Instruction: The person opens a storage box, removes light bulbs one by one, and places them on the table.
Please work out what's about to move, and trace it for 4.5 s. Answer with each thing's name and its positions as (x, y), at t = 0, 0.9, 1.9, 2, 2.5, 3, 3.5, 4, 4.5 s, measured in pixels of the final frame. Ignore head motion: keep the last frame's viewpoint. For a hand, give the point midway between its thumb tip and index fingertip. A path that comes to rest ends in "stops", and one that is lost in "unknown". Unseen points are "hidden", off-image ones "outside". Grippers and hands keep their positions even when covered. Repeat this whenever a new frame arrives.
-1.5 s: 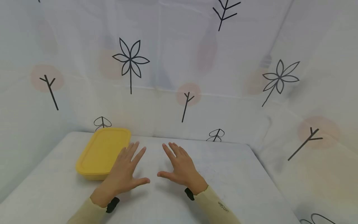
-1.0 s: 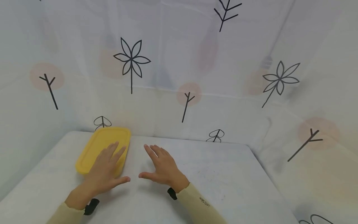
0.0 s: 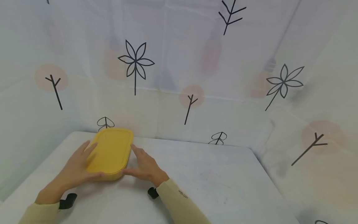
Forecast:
yellow storage box: (111, 177) (107, 178) (108, 177) (109, 177) (116, 178) (125, 179) (134, 179) (140, 179) (148, 179)
yellow box lid: (110, 151) (108, 152) (108, 151) (109, 152) (116, 153) (125, 153) (133, 154) (139, 154) (147, 154)
left hand: (105, 158) (96, 161) (98, 162) (99, 162) (107, 163) (114, 164) (123, 165) (131, 165) (139, 165)
right hand: (130, 158) (125, 159) (125, 160) (126, 160) (136, 161) (143, 161) (151, 162) (157, 162) (165, 163)

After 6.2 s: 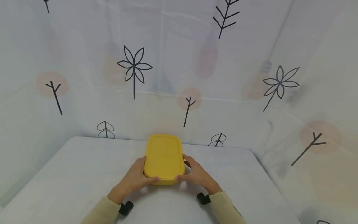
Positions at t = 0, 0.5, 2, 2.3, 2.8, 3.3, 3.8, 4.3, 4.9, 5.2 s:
yellow storage box: (166, 182) (167, 182) (167, 162) stops
yellow box lid: (164, 156) (165, 156) (166, 156) (166, 155) (165, 153) (159, 151) (150, 152) (140, 152) (129, 152) (124, 152)
left hand: (158, 167) (158, 167) (160, 168) (160, 167) (158, 165) (150, 163) (141, 164) (130, 165) (117, 165) (112, 165)

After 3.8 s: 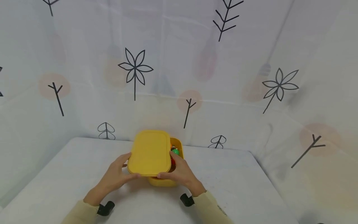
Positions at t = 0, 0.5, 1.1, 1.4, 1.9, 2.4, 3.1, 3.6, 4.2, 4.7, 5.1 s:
yellow box lid: (150, 152) (140, 153) (129, 153) (124, 153) (118, 153) (113, 154) (111, 157) (111, 159) (113, 161) stops
left hand: (141, 165) (130, 165) (117, 165) (112, 165) (104, 164) (98, 165) (96, 168) (97, 170) (99, 173) stops
right hand: (165, 162) (156, 162) (145, 162) (140, 163) (133, 163) (125, 165) (123, 167) (123, 169) (126, 173) stops

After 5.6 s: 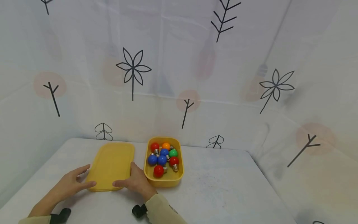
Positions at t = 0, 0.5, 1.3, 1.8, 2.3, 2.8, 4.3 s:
left hand: (97, 175) (97, 174) (106, 172) (117, 173) (135, 173) (149, 171) (158, 169)
right hand: (126, 173) (127, 170) (129, 165) (147, 161) (162, 159) (170, 158) (161, 172)

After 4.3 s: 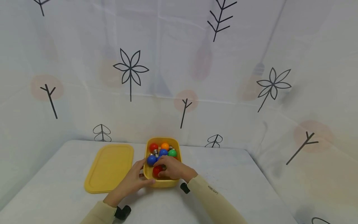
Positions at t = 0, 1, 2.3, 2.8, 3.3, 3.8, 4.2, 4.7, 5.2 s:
red light bulb: (158, 171) (158, 169) (178, 149) (186, 149) (189, 152) (189, 154) stops
right hand: (160, 173) (160, 171) (180, 150) (188, 149) (191, 152) (191, 155) (191, 156) (191, 155) (191, 153)

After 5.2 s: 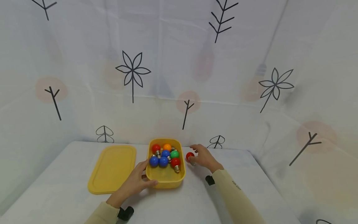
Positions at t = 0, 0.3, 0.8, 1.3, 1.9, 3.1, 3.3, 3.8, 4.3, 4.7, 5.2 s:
red light bulb: (176, 164) (176, 164) (176, 164) (176, 164) (175, 163) (168, 168) (168, 168) (168, 168) (170, 164) (176, 156) (190, 151)
right hand: (194, 154) (191, 152) (181, 154) (175, 158) (175, 163) (170, 171) (170, 171) (170, 170) (170, 167) (177, 158) (192, 152)

